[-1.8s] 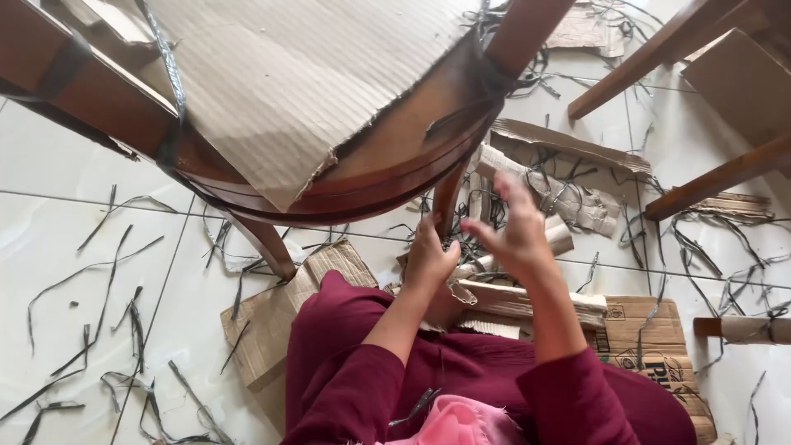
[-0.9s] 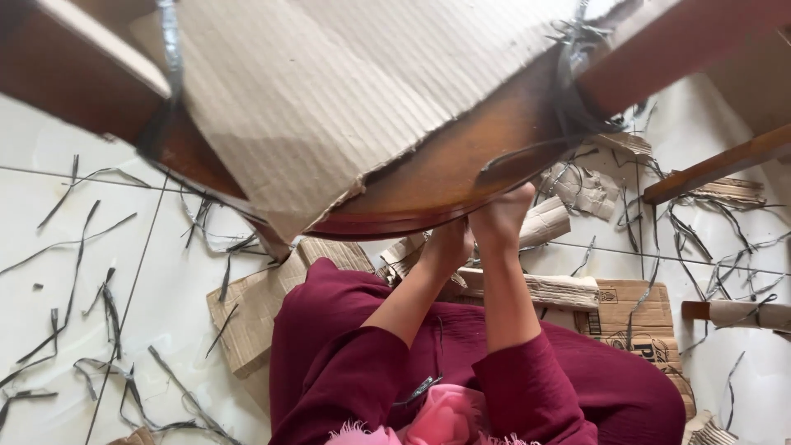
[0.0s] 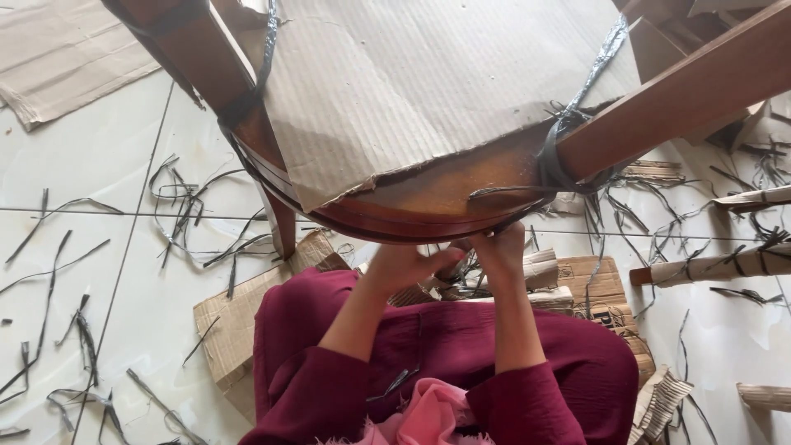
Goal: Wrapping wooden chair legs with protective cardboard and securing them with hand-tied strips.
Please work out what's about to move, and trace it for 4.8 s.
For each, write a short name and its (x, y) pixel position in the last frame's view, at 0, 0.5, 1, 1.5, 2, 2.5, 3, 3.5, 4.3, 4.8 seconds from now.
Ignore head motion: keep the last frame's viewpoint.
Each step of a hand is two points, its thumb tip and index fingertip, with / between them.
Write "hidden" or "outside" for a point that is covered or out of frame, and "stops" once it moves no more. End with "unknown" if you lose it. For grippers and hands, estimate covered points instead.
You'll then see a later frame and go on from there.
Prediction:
wooden chair with cardboard-covered seat: (414, 142) (407, 137) (428, 114) (431, 108) (495, 127) (472, 132) (465, 140) stops
small corrugated cardboard piece: (408, 292) (408, 292) (408, 292) (408, 292) (408, 292) (408, 292) (418, 285) (425, 269) (452, 226) (407, 240)
dark plastic tying strip: (398, 382) (398, 382) (398, 382) (398, 382) (398, 382) (398, 382) (398, 382) (398, 382) (398, 382) (435, 354)
left hand: (466, 244)/(454, 220) (418, 225)/(436, 235) (393, 192)/(409, 203) (391, 180)/(413, 191) (431, 185)/(446, 205) (460, 256)/(455, 249) (421, 259)/(411, 245) (405, 267)/(409, 257) (445, 234)/(414, 209) (391, 201)/(395, 203)
right hand: (462, 223)/(472, 235) (443, 214)/(458, 216) (445, 213)/(466, 194) (447, 213)/(472, 200) (481, 235)/(500, 232) (452, 209)/(480, 192) (518, 292)/(517, 276) (451, 285)/(446, 269) (472, 254)/(481, 242) (456, 329)/(440, 326)

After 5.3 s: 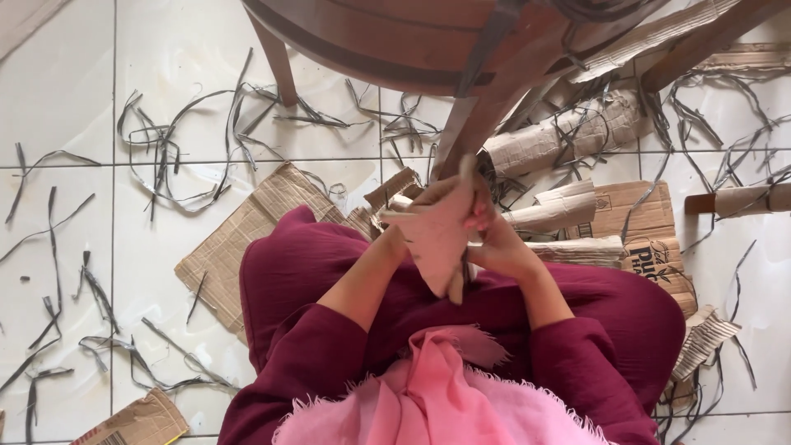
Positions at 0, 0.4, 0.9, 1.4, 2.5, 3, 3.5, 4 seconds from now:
wooden chair with cardboard-covered seat: (451, 43) (451, 43) outside outside stops
small corrugated cardboard piece: (439, 232) (474, 223) (434, 169) (420, 145) (449, 135) (399, 112) (388, 55) (367, 14)
dark plastic tying strip: (472, 251) (527, 198) (491, 147) (512, 142) (541, 147) (550, 151) (523, 151) (472, 154)
left hand: (430, 216)/(471, 208) (431, 173)/(432, 135) (360, 58)/(253, 10) (364, 103)/(345, 68) (442, 192)/(428, 126) (413, 136)/(431, 134) (432, 140)/(419, 131) (449, 108)/(432, 88)
right hand: (453, 248)/(454, 227) (508, 187)/(514, 190) (487, 144)/(473, 132) (497, 147)/(485, 139) (521, 144)/(512, 156) (491, 166)/(532, 131) (501, 119)/(515, 135) (493, 89)/(498, 106)

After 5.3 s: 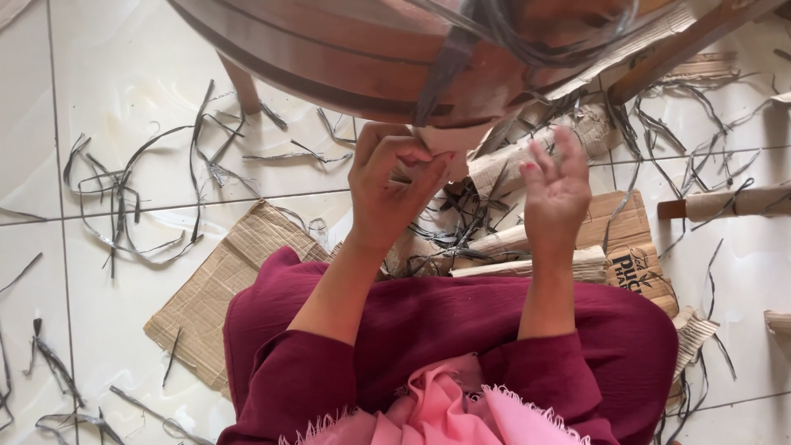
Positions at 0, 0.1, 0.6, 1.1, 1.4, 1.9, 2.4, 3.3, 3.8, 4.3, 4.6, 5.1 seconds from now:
dark plastic tying strip: (460, 222) (460, 222) (451, 207) (494, 186) (524, 154) (494, 153) (473, 137) (413, 143) (463, 158) (468, 174) (473, 179) (422, 170)
left hand: (449, 155)/(424, 157) (449, 156)/(426, 158) (449, 156)/(446, 176) (451, 156)/(446, 174) (449, 153)/(430, 159) (425, 130)/(411, 109) (430, 134)/(418, 102) (457, 203)/(463, 214) (444, 175)/(450, 164) (459, 162)/(465, 152) (464, 177)/(475, 168) (458, 161)/(466, 154)
right hand: (528, 167)/(556, 129) (519, 162)/(573, 113) (445, 207)/(454, 194) (492, 183)/(482, 185) (518, 170)/(521, 161) (495, 129)/(472, 115) (482, 121)/(459, 136) (474, 166)/(477, 145) (465, 172)/(447, 179) (481, 203)/(531, 167) (437, 216)/(460, 197) (473, 169)/(468, 173)

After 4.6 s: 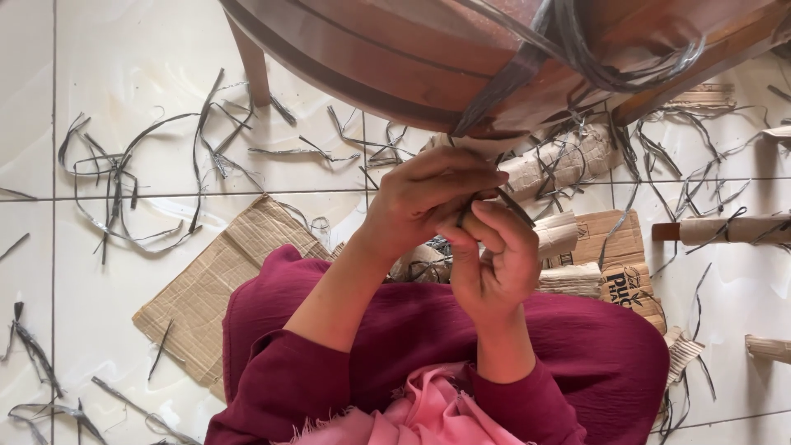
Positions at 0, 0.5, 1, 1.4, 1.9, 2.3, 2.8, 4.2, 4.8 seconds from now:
dark plastic tying strip: (504, 195) (462, 183) (458, 190) (467, 197) (506, 178) (453, 164) (479, 160) (475, 180) (473, 176)
left hand: (488, 191)/(499, 183) (482, 175)/(490, 168) (486, 182)/(488, 178) (475, 186)/(478, 196) (474, 182)/(481, 180) (403, 130)/(430, 159) (423, 114)/(444, 127) (462, 167)/(458, 158) (457, 172)/(464, 172)
right hand: (454, 227)/(479, 210) (495, 184)/(492, 188) (483, 175)/(487, 173) (495, 164)/(486, 173) (526, 177)/(497, 178) (476, 185)/(453, 196) (512, 204)/(483, 209) (483, 213)/(467, 215) (469, 191)/(471, 183)

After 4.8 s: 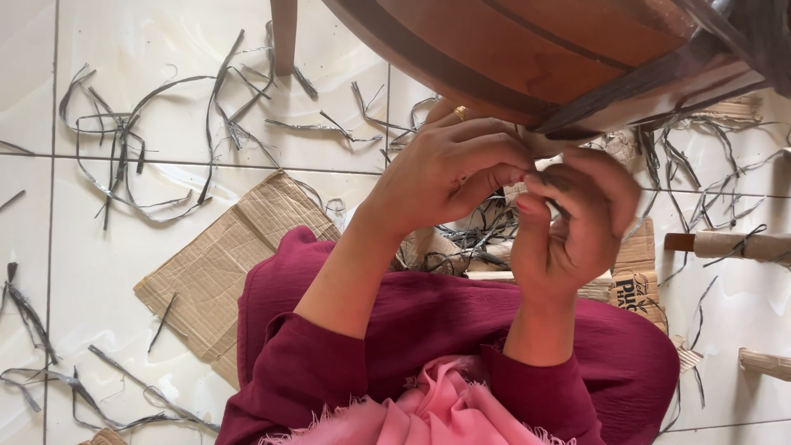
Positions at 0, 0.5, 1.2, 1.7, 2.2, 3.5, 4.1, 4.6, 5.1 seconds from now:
dark plastic tying strip: (529, 173) (526, 151) (515, 146) stops
dark plastic tying strip: hidden hidden hidden hidden hidden (442, 231) (427, 224) (446, 208) (593, 205)
left hand: (521, 168)/(526, 169) (516, 155)/(518, 146) (507, 160)/(499, 155) (516, 176)/(474, 121) (503, 170)/(477, 131) (415, 211)/(407, 183) (424, 209)/(415, 188) (433, 190)/(449, 168) (441, 158)/(439, 145)
right hand: (536, 191)/(534, 182) (533, 163)/(525, 170) (538, 164)/(526, 165) (528, 167)/(527, 172) (521, 173)/(539, 174) (461, 246)/(458, 239) (427, 231)/(423, 235) (475, 231)/(464, 240) (610, 224)/(602, 227)

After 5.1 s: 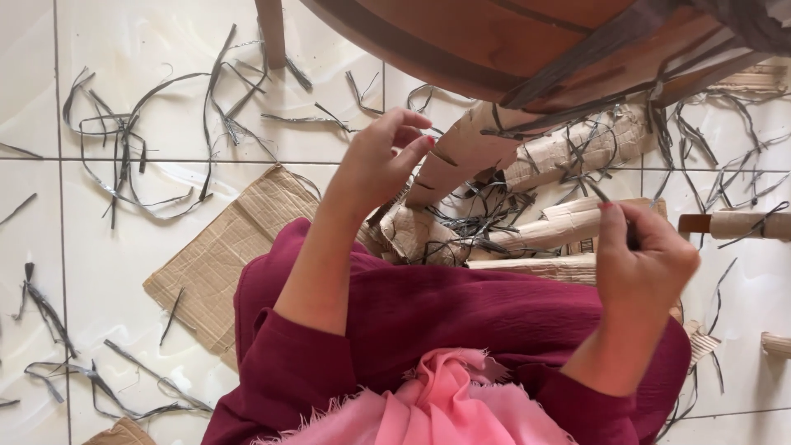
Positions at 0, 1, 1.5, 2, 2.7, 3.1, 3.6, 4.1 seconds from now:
dark plastic tying strip: (591, 185) (443, 116) (501, 178) (492, 183) (490, 164) (471, 165) (460, 156) (477, 141)
left hand: (431, 143)/(430, 130) (443, 115)/(455, 132) (473, 175)/(466, 180) (487, 177)/(496, 178) (481, 159)/(480, 153) (460, 139)/(457, 112) (434, 153)/(443, 181) (426, 98)/(441, 132)
right hand: (610, 204)/(602, 209) (544, 136)/(534, 144) (502, 161)/(506, 164) (474, 192)/(484, 192) (493, 165)/(482, 170) (500, 187)/(481, 180) (483, 172)/(474, 167) (520, 174)/(509, 184)

